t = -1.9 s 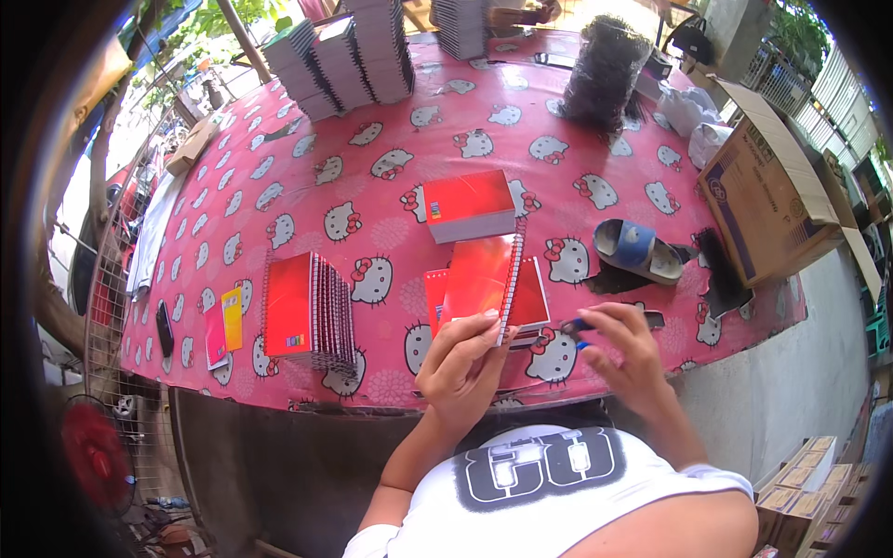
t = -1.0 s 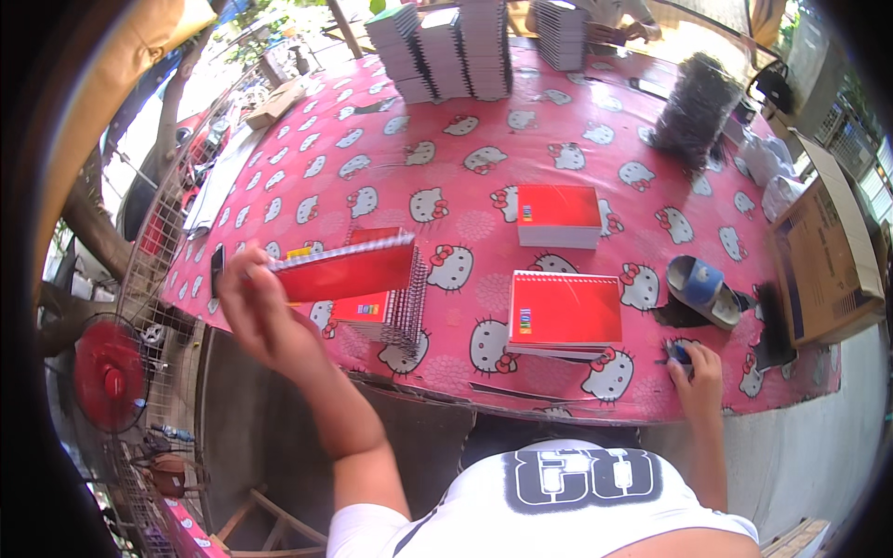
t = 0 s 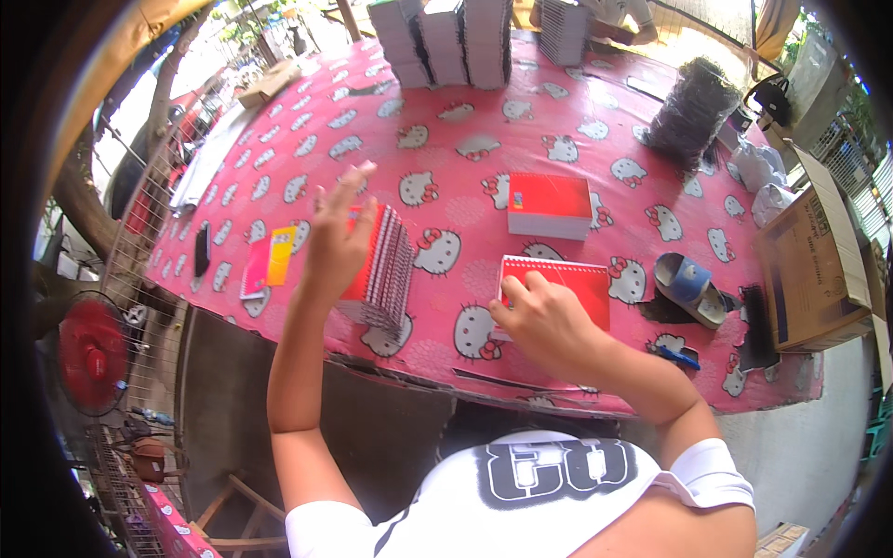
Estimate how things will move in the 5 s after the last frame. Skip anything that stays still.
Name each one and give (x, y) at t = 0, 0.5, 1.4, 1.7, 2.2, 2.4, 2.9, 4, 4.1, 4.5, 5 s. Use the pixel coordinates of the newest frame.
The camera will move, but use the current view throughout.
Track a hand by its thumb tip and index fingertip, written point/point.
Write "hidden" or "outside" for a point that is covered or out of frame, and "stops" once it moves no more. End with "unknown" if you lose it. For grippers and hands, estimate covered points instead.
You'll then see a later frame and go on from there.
red spiral notebook: (565, 287) (534, 294) (562, 290) (570, 290) (594, 289) (586, 290) (570, 288) (575, 291) (576, 291) (577, 295) (586, 301)
black spiral binding coil: hidden hidden hidden hidden hidden hidden hidden (644, 305) (632, 317) (621, 317) (624, 315)
left hand: (366, 201)/(366, 165) (429, 316)/(435, 274) (536, 302)/(531, 259) (549, 303)/(536, 261) (573, 302)/(572, 295) (574, 305)/(573, 300) (583, 304)/(580, 300) (580, 311)/(577, 292) stops
right hand: (514, 326)/(505, 309) (523, 315)/(500, 299) (571, 308)/(590, 288) (569, 306)/(585, 290) (735, 305)/(746, 298) (733, 323)/(745, 318) (753, 316)/(759, 308) (623, 306)/(625, 291) (614, 314)/(615, 300) (608, 320)/(614, 302) (601, 317)/(619, 298)

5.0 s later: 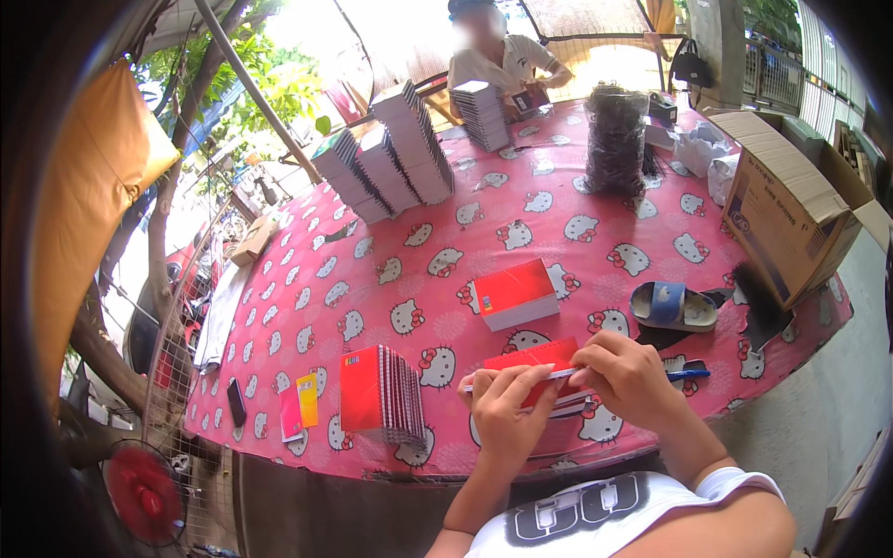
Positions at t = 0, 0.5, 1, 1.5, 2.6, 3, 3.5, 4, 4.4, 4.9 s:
red spiral notebook: (527, 382) (524, 381) (527, 387) (538, 376) (535, 377) (542, 371) (507, 349) (529, 368) (351, 374) (357, 387)
blue-handled pliers: (684, 375) (684, 375) (684, 375) (684, 375) (684, 375) (684, 375) (662, 380) (580, 414) (666, 359) (674, 377)
blue slide sandal: (673, 307) (673, 307) (668, 304) (662, 277) (535, 314) (663, 285) (667, 314) stops
black spiral binding coil: (593, 370) (604, 371) (624, 372) (637, 361) (561, 368) (552, 358) (532, 352) (556, 367) (316, 372) (335, 384)
left hand: (556, 383)/(547, 368) (556, 382)/(547, 367) (556, 390)/(548, 375) (560, 377)/(545, 364) (497, 380)/(477, 351) (499, 377)/(486, 362) (533, 395)/(516, 392) (544, 407)/(542, 404) (325, 410)/(330, 430) (331, 415)/(323, 409)
right hand: (574, 380)/(582, 358) (570, 376)/(577, 364) (660, 318)/(666, 292) (677, 310)/(678, 271) (566, 334)/(549, 309) (674, 315)/(682, 293) (655, 403)/(665, 369) (582, 435)/(575, 417) (656, 372)/(665, 345) (595, 390)/(587, 367)

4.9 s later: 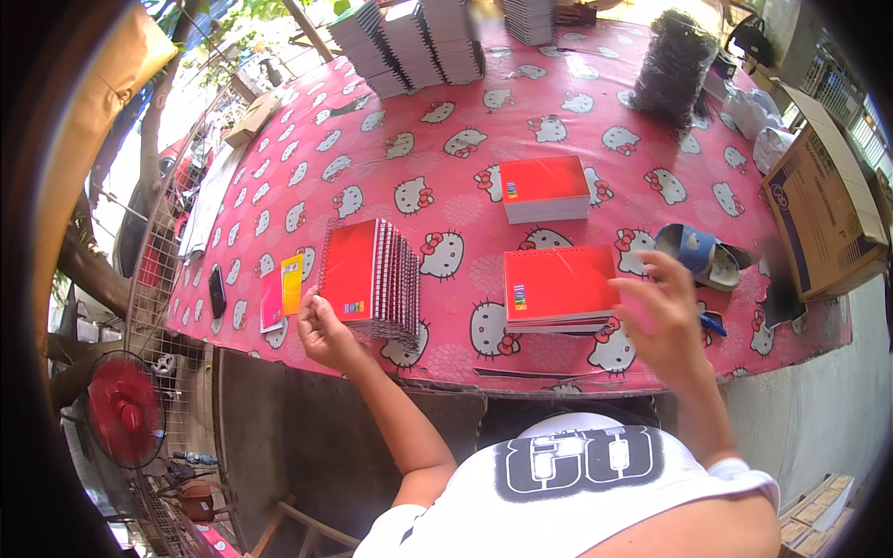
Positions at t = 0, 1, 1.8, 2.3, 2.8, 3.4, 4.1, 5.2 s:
black spiral binding coil: hidden hidden hidden hidden hidden (675, 274) (651, 282) (623, 284)
left hand: (315, 301)/(306, 294) (444, 296)/(449, 268) (527, 281)/(524, 256) (566, 283)/(568, 271) (577, 281)/(576, 270) (590, 281)/(581, 261) (593, 285)/(581, 265) (574, 291)/(576, 269)
right hand: (622, 314)/(621, 286) (528, 305)/(520, 283) (580, 287)/(594, 256) (736, 249)/(747, 241) (768, 278)/(778, 273) (666, 286)/(669, 265) (639, 276)/(641, 271) (600, 289)/(619, 276)

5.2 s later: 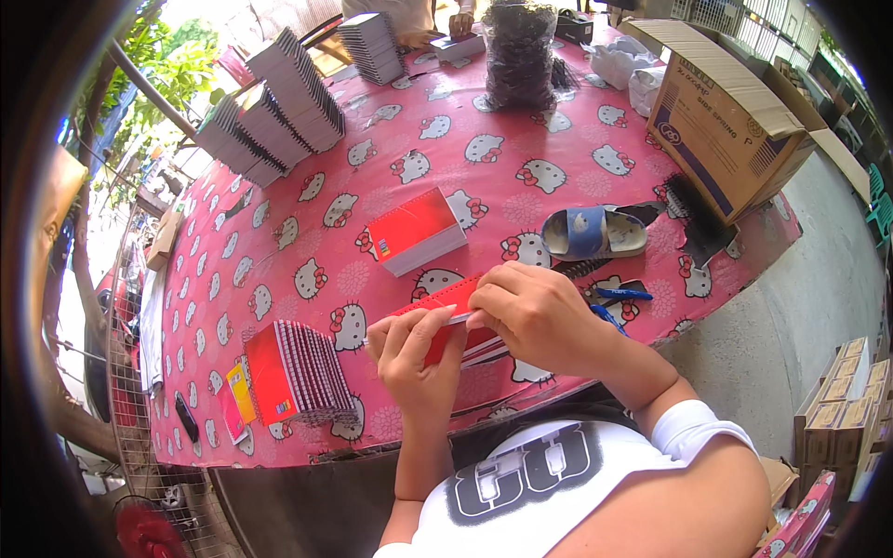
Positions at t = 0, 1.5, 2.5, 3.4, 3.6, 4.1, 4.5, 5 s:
red spiral notebook: (440, 331) (453, 321) (460, 317) (455, 318) (455, 318) (457, 320) (459, 315) (448, 316)
blue slide sandal: (593, 233) (489, 250) (572, 246) (559, 255) stops
black spiral binding coil: (495, 310) (516, 302) (492, 299) (475, 306) (469, 310) (462, 314) (460, 307) (442, 310)
left hand: (460, 328)/(448, 310) (461, 317)/(428, 306) (451, 319)/(427, 307) (457, 320)/(445, 310) (457, 321)/(445, 312) (458, 319)/(440, 313) (452, 315)/(439, 304) (440, 316)/(420, 298)
right hand: (475, 322)/(487, 304) (500, 248)/(496, 216) (602, 245)/(606, 211) (472, 317)/(476, 303) (474, 318)/(476, 308) (497, 303)/(502, 286) (484, 338)/(479, 290) (460, 344)/(455, 298)

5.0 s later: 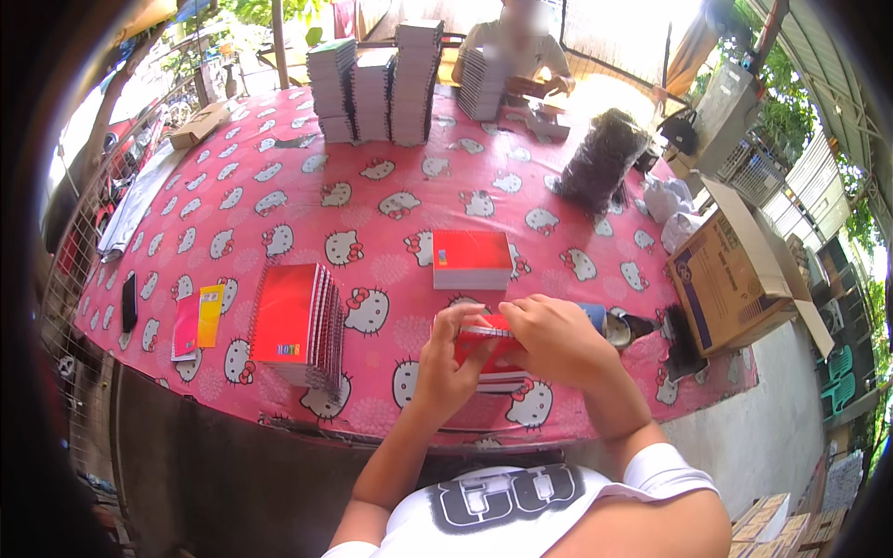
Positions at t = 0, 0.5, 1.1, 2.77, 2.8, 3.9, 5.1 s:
red spiral notebook: (486, 339) (478, 344) (487, 316) (294, 306) (293, 305) stops
red spiral notebook: (520, 321) (520, 321) (520, 321) (520, 321) (520, 321) (520, 321) (477, 346)
blue-handled pliers: hidden hidden (597, 397) hidden hidden (623, 384) (623, 384)
black spiral binding coil: (488, 331) (477, 331) (520, 315) (267, 303) stops
left hand: (488, 335)/(479, 312) (473, 341)/(470, 317) (511, 366)/(499, 367) (239, 342)/(256, 317) (240, 339)/(258, 316) (376, 353)/(367, 321) (396, 345)/(377, 314)
right hand: (498, 364)/(509, 325) (487, 369)/(489, 320) (589, 410)/(611, 378) (307, 278)/(306, 248) (308, 277)/(307, 248) (721, 553)/(729, 553) (475, 345)/(454, 325)

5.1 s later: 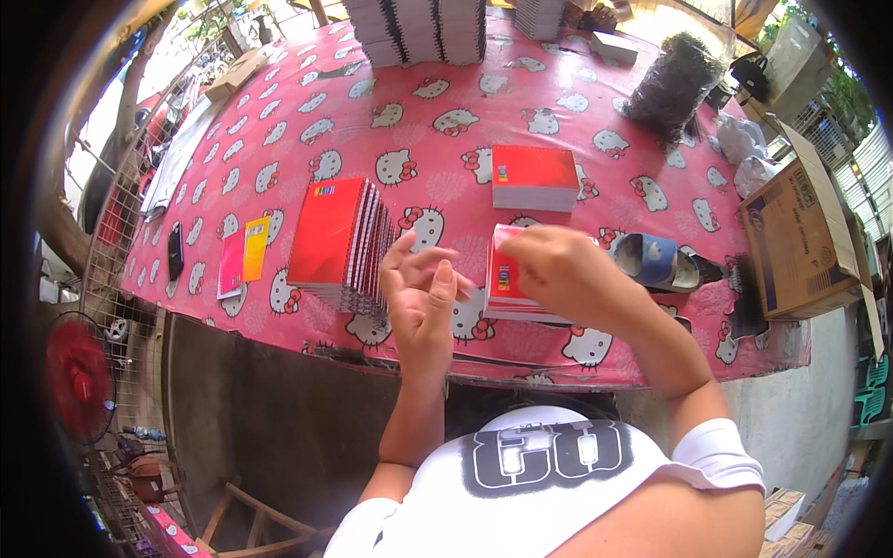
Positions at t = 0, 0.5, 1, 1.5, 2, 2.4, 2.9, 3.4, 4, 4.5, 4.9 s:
red spiral notebook: (537, 272) (550, 262) (511, 261) (516, 263) (524, 263) (528, 268) (530, 266) (533, 268) (544, 261) stops
blue slide sandal: (657, 262) (657, 262) (657, 262) (657, 262) (657, 262) (657, 262) (657, 262) (653, 262) (654, 244) (625, 224) (636, 232)
black spiral binding coil: hidden hidden hidden hidden (635, 277) (621, 271) (613, 271) (642, 293) (650, 285) (621, 268) (595, 258)
left hand: (446, 268)/(427, 234) (512, 259)/(508, 216) (566, 268)/(562, 255) (577, 269)/(571, 256) (586, 271)/(573, 260) (573, 275)/(572, 256) (571, 276)/(570, 258) (578, 278)/(580, 257) (591, 271)/(578, 251) (585, 262)/(576, 244) (575, 259)/(556, 232)
right hand: (535, 271)/(512, 247) (582, 276)/(597, 247) (619, 265)/(633, 245) (720, 264)/(721, 252) (612, 278)/(616, 260) (601, 275)/(611, 256) (595, 269)/(605, 262) (674, 278)/(683, 255) (643, 248)/(648, 226) (649, 241)/(652, 221) (633, 248)/(638, 229)

